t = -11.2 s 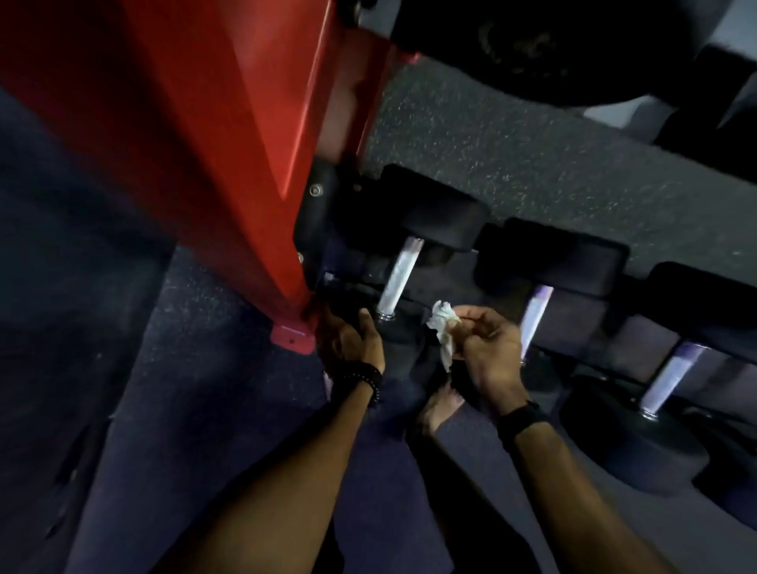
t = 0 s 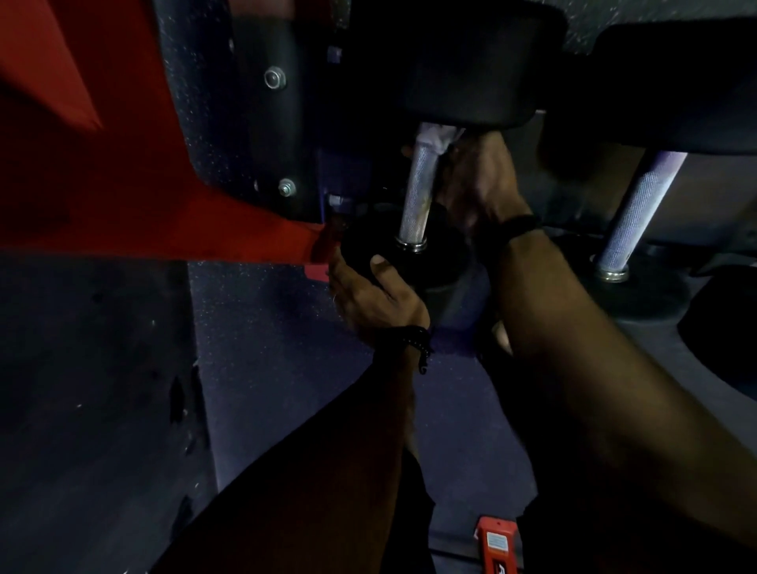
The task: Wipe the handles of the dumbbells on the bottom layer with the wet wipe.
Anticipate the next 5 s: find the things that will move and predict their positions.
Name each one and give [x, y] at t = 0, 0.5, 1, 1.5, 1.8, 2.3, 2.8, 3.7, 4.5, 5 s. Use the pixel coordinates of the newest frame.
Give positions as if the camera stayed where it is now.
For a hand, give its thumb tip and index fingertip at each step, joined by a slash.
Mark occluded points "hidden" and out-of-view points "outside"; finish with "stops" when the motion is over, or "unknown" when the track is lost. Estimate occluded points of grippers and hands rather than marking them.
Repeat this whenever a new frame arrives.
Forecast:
white wet wipe: hidden hidden [476, 244] [671, 263] [644, 243] hidden hidden [615, 254] [659, 218] [670, 182]

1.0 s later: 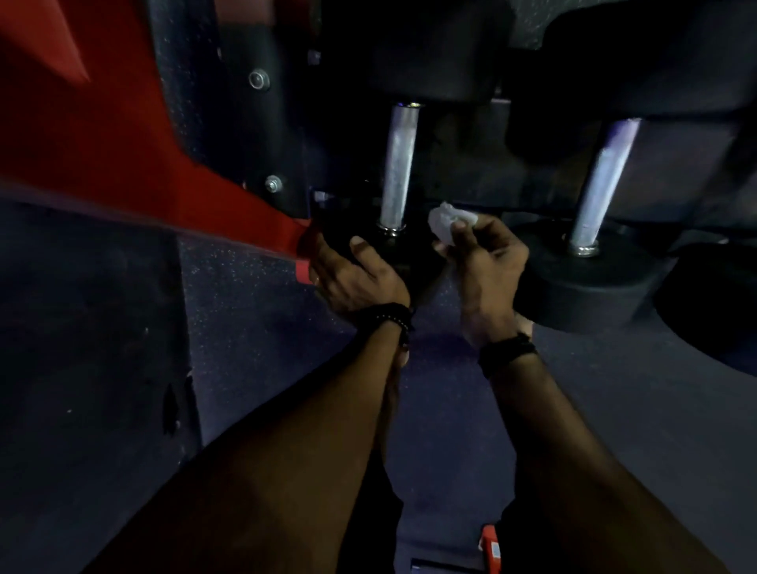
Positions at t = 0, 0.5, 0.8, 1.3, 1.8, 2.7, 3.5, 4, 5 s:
white wet wipe: [448, 221] [632, 232] [609, 220] hidden hidden [586, 233] [619, 191] [625, 157] [584, 182]
left hand: [347, 240]/[322, 240] [430, 234]/[408, 232] [447, 241]/[417, 229] [446, 252]/[406, 233] [445, 252]/[403, 236] [448, 251]/[407, 239] stops
right hand: [451, 222]/[446, 221] [634, 228]/[630, 237] [591, 232]/[601, 224] [563, 202]/[572, 225] [544, 209]/[568, 217] [588, 232]/[593, 223] [625, 173]/[643, 172] [634, 157]/[635, 161] [558, 144]/[584, 153]

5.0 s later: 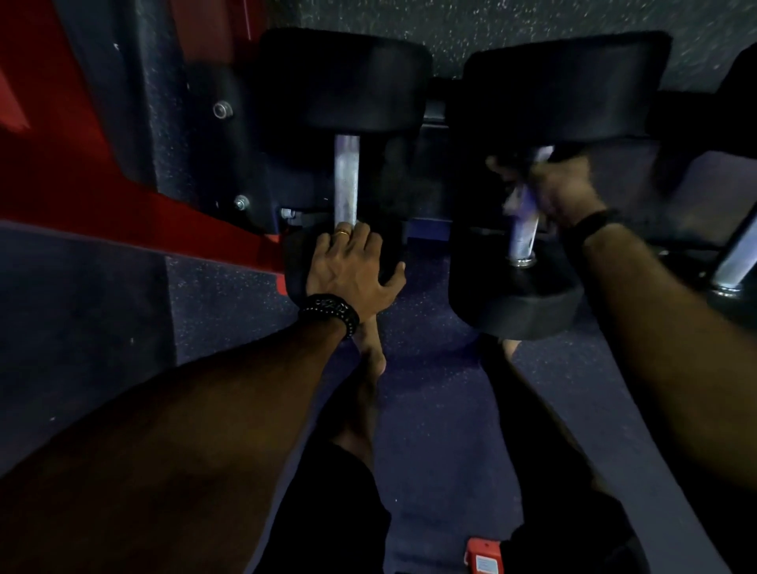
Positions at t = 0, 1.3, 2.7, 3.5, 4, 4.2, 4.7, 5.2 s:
white wet wipe: [517, 200] [547, 212] [512, 170] [544, 169] [533, 174] [530, 176] [521, 180] [556, 191]
right hand: [493, 165]/[515, 173] [550, 222]/[540, 211] [549, 155]/[559, 168] [530, 165]/[546, 165] unknown

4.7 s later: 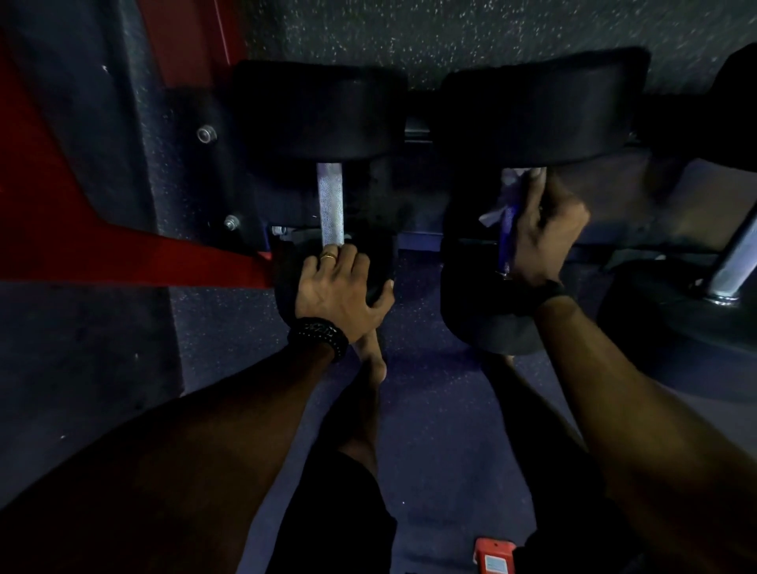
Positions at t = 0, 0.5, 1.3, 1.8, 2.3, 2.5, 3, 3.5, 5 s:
white wet wipe: [506, 195] [544, 202] [652, 315] [711, 297] [676, 282] [700, 280] [740, 268] [695, 269] outside
left hand: [386, 280]/[348, 274] [388, 282]/[352, 261] [523, 299]/[501, 292] [566, 267]/[532, 263] [566, 266]/[531, 264] stops
right hand: [540, 164]/[517, 196] [562, 203]/[563, 220] [695, 291]/[693, 304] [739, 295]/[723, 288] [709, 287]/[723, 267] [711, 263]/[728, 257] [727, 259]/[733, 261] [686, 275]/[714, 252] outside

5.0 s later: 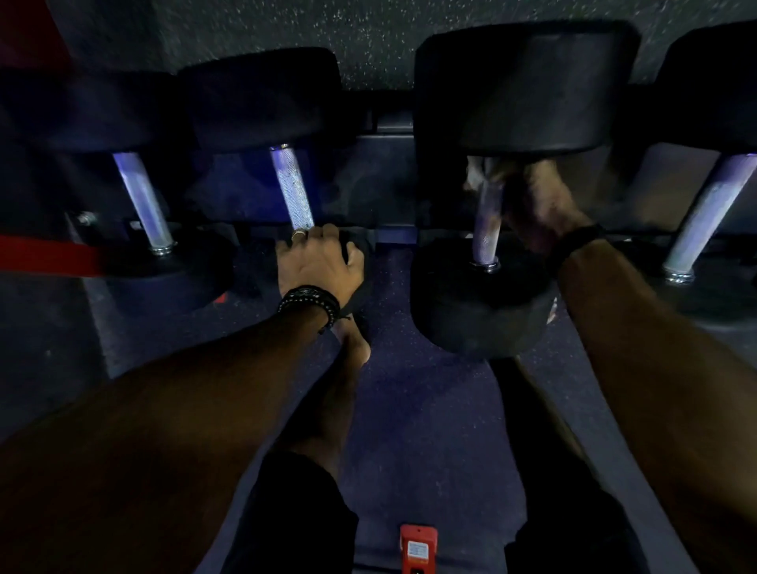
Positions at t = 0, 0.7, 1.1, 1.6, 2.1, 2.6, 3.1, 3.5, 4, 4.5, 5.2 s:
white wet wipe: [479, 174] [477, 234] [501, 184] [511, 174] [488, 166] [477, 181] [488, 171] [495, 173] [598, 247] [717, 256] [692, 276]
left hand: [348, 247]/[327, 247] [347, 246]/[326, 246] [349, 246]/[327, 246] [348, 246]/[327, 246] [349, 248]/[327, 247] [348, 248]/[326, 248] [347, 249]/[326, 249] [350, 251]/[326, 253] [449, 256]/[427, 268] [540, 263]/[505, 263] [551, 262]/[502, 259]
right hand: [475, 182]/[481, 177] [464, 244]/[504, 224] [506, 199]/[511, 202] [517, 175]/[526, 175] [518, 166]/[522, 159] [453, 162]/[468, 166] [512, 167]/[504, 183] [515, 164]/[515, 165] [636, 234]/[637, 233] outside/[733, 246] [695, 258]/[695, 262]

